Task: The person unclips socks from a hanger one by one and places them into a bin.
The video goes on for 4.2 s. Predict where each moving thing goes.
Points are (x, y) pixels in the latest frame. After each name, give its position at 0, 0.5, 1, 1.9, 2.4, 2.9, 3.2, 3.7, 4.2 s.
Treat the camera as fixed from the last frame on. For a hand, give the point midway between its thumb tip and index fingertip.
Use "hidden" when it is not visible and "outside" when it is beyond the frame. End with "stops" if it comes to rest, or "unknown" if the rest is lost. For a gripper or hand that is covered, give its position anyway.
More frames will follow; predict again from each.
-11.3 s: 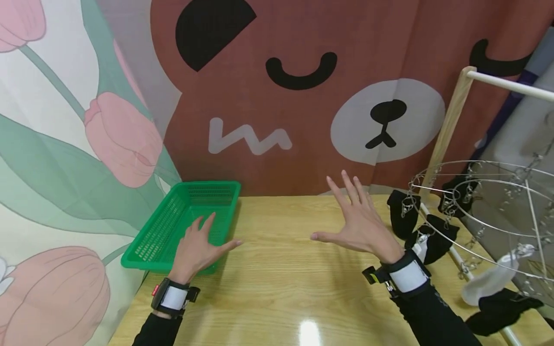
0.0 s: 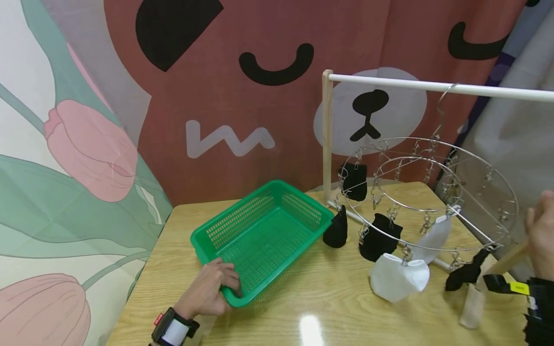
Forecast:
black sock: hidden hidden (491, 256) (507, 263) (491, 260) stops
left hand: (233, 302) (235, 300) (234, 300) (244, 291) (249, 273) (263, 263) (270, 263) (291, 267) (315, 271)

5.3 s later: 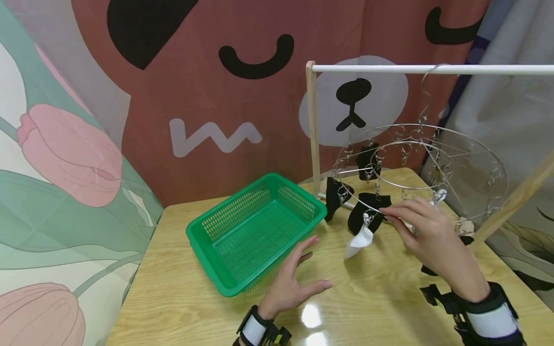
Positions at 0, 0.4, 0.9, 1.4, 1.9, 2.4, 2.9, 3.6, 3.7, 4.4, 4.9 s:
black sock: (432, 267) (432, 267) (432, 267) (432, 267) (432, 267) (432, 267) (382, 244) (384, 246) (383, 249) (369, 253) (362, 256)
left hand: (327, 260) (333, 259) (338, 260) (346, 262) (360, 267) (370, 260) (377, 246) (384, 244) (383, 245) (374, 245) (370, 246)
right hand: (389, 215) (382, 209) (416, 209) (447, 219) (436, 224) (416, 223) (403, 220) (397, 217) (398, 219) (402, 245) (402, 254)

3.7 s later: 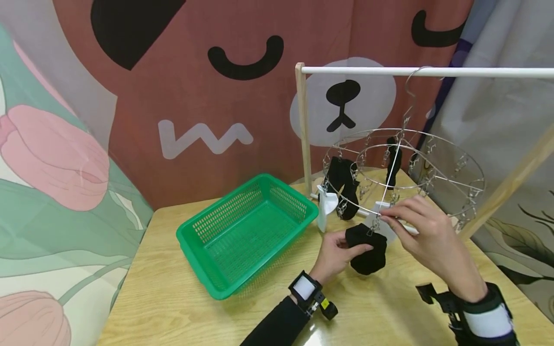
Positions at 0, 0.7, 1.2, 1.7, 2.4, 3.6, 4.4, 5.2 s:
black sock: (366, 249) (352, 253) (345, 256) (343, 261) (337, 259) (339, 261) (340, 261) (326, 261)
left hand: (372, 244) (363, 244) (360, 246) (361, 247) (360, 246) (360, 247) (360, 248) (347, 249)
right hand: (386, 218) (389, 244) (390, 252) (377, 226) (365, 224) stops

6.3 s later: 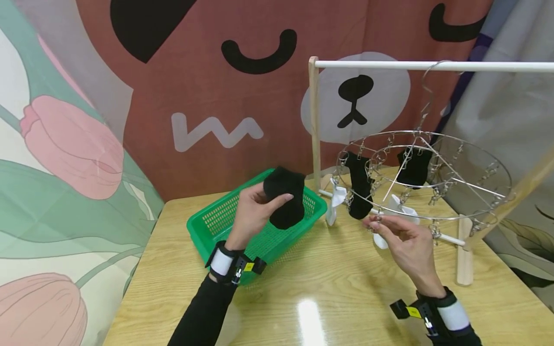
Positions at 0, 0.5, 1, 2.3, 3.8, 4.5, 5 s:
black sock: (285, 198) (267, 184) (260, 193) (265, 218) (263, 239) stops
left hand: (291, 198) (273, 179) (264, 183) (269, 215) (282, 200) (349, 199) (377, 205)

